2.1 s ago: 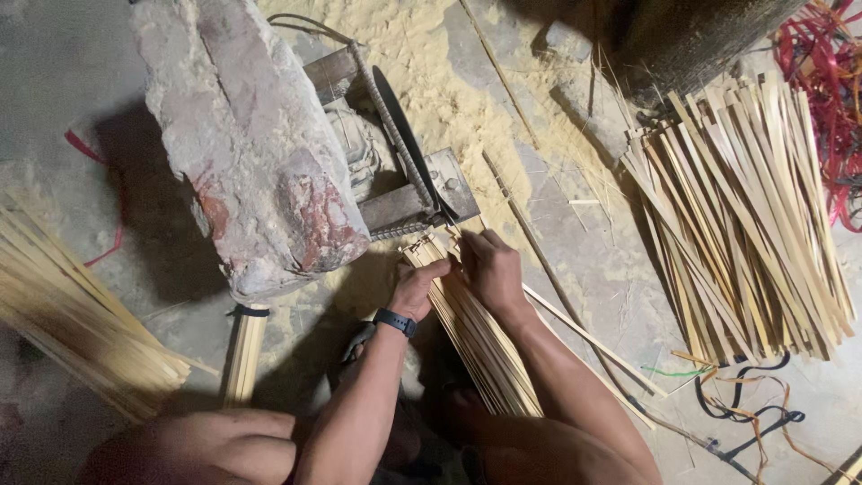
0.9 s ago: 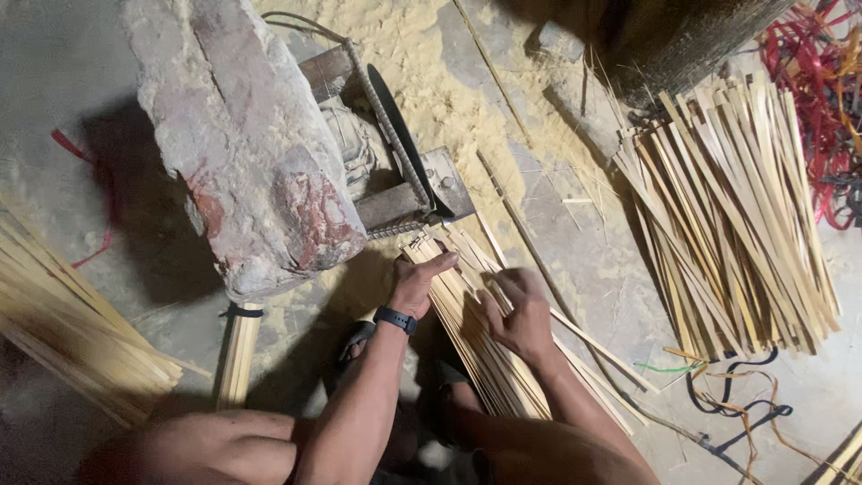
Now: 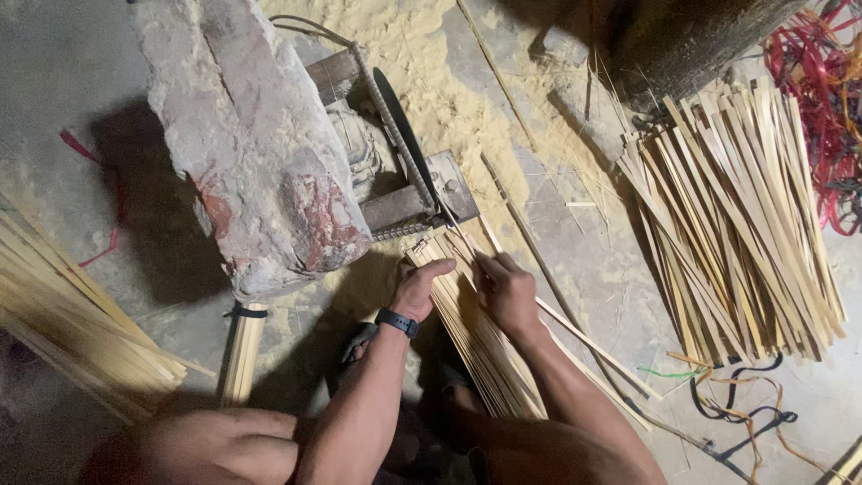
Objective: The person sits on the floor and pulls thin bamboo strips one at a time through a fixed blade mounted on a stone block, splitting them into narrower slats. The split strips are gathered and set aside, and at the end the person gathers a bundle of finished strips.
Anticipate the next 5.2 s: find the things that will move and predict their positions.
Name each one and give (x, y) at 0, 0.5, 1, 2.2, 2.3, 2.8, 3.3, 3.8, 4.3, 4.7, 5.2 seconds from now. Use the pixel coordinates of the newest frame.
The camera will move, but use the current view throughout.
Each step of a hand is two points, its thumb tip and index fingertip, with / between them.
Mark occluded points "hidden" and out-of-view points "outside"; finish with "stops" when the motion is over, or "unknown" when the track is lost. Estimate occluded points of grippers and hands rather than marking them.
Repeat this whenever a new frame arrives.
thin bamboo strip: hidden (506, 313) (511, 321) (584, 323) stops
right hand: (481, 275)/(475, 255) (482, 296)/(483, 288) (482, 268)/(478, 259) (464, 255)/(464, 250) (466, 256)/(463, 247) (488, 298)/(482, 292) (485, 284)/(483, 271) (448, 249)/(461, 241) (477, 263)/(475, 256) (491, 292)/(499, 268) (454, 254)/(458, 234)

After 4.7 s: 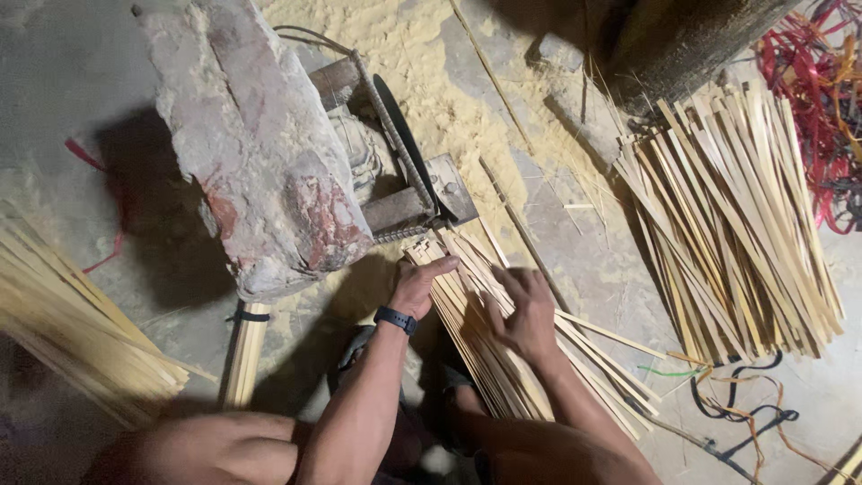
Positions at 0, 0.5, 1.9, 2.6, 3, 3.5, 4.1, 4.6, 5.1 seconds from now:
bundle of bamboo strips: (480, 333) (477, 332) (478, 335) (476, 335) (472, 333) (477, 336) (472, 335) (473, 335) (456, 337)
left hand: (455, 262)/(453, 256) (447, 260)/(447, 251) (453, 268)/(455, 256) (448, 262)/(449, 250) (445, 268)/(443, 250) (455, 265)/(458, 253) (443, 263)/(448, 256) (450, 266)/(453, 260) (434, 271)/(437, 256)
right hand: (491, 293)/(499, 269) (454, 256)/(458, 237) (487, 297)/(483, 282) (489, 288)/(496, 265) (465, 259)/(464, 257) (484, 298)/(480, 297) (473, 271)/(467, 256) (469, 308)/(470, 308) (466, 305)/(464, 299)

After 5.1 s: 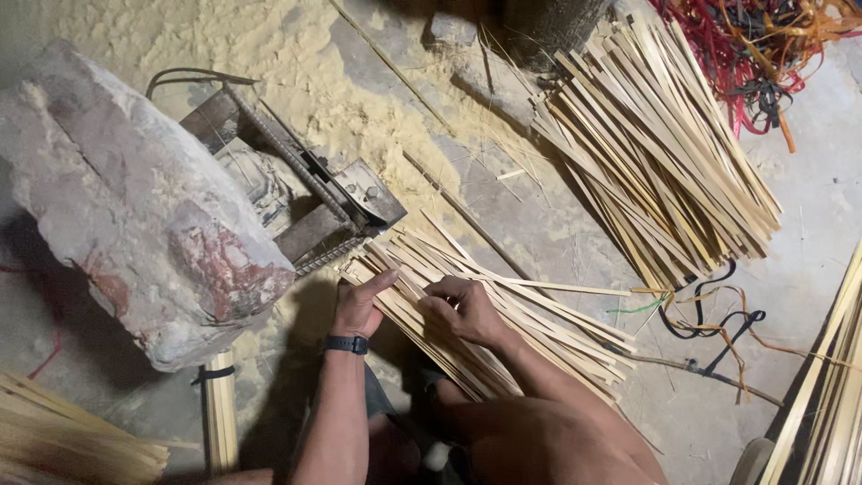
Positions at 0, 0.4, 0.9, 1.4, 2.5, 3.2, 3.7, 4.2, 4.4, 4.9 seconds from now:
bundle of bamboo strips: (430, 333) (429, 328) (440, 329) (441, 327) (451, 328) stops
left hand: (390, 275)/(392, 259) (386, 266)/(381, 259) (397, 263)/(399, 255) (399, 263)/(401, 256) (412, 262)/(411, 269) (404, 278)/(399, 251) (402, 268)/(400, 257) (409, 268)/(407, 259) (407, 267)/(409, 258) (405, 267)/(394, 259)
right hand: (428, 300)/(425, 295) (422, 265)/(424, 263) (436, 284)/(437, 269) (414, 256)/(407, 244) (449, 289)/(444, 280) (443, 299)/(443, 280) (435, 268)/(428, 260) (447, 287)/(443, 274) (445, 277)/(441, 267) (456, 283)/(446, 265)

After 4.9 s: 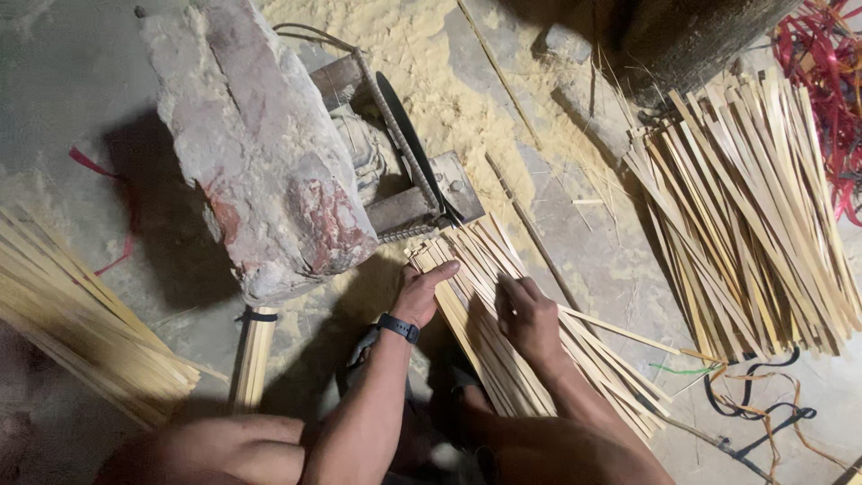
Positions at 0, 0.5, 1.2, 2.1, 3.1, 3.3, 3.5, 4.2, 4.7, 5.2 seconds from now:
right hand: (505, 295)/(500, 275) (504, 289)/(501, 267) (497, 289)/(498, 272) (496, 290)/(489, 278) (474, 263)/(471, 250) (509, 284)/(503, 270) (507, 303)/(504, 288) (496, 278)/(497, 271) (498, 293)/(494, 283) (489, 273)/(486, 258)

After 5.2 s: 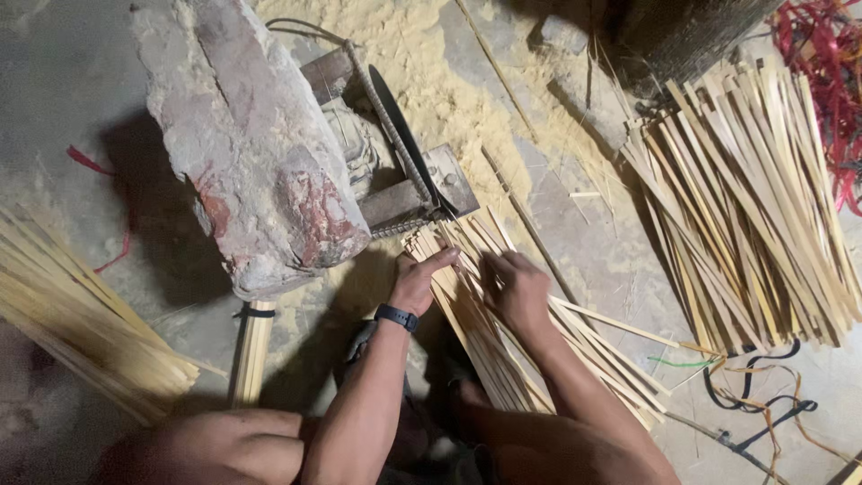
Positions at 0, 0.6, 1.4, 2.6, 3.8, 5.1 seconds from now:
left hand: (452, 257)/(448, 249) (447, 258)/(448, 241) (434, 247)/(458, 244) (445, 254)/(404, 259) (457, 250)/(452, 245) (447, 258)/(433, 269)
right hand: (486, 267)/(483, 252) (465, 249)/(463, 240) (491, 310)/(482, 300) (468, 242)/(464, 232) (491, 285)/(489, 270) (512, 282)/(509, 273)

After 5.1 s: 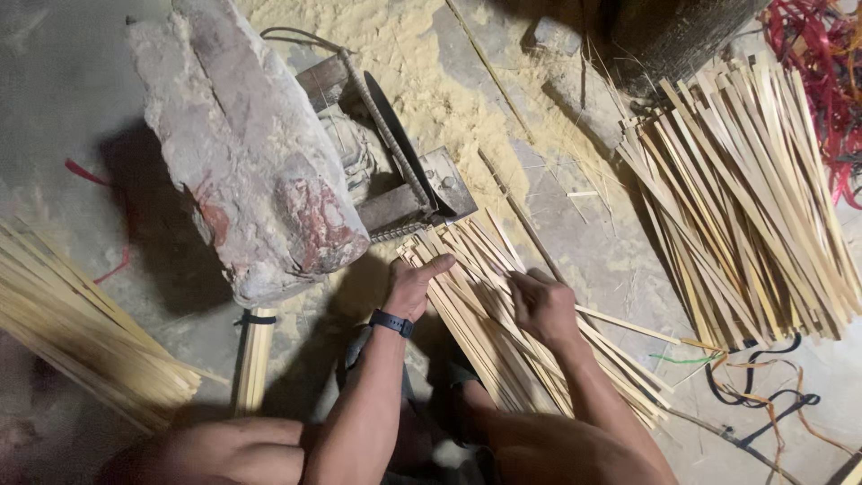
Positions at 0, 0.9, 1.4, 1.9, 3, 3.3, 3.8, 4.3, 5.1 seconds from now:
left hand: (447, 260)/(433, 272) (446, 266)/(449, 243) (442, 262)/(442, 248) (454, 263)/(446, 256) (443, 256)/(431, 254) (452, 258)/(414, 260) (447, 256)/(445, 248) (453, 270)/(450, 250) (440, 273)/(439, 260)
right hand: (512, 283)/(508, 274) (500, 295)/(496, 290) (459, 240)/(462, 252) (499, 294)/(504, 274) (457, 247)/(459, 231) (488, 290)/(499, 272) (462, 242)/(462, 239) (479, 264)/(477, 259) (487, 293)/(489, 282)

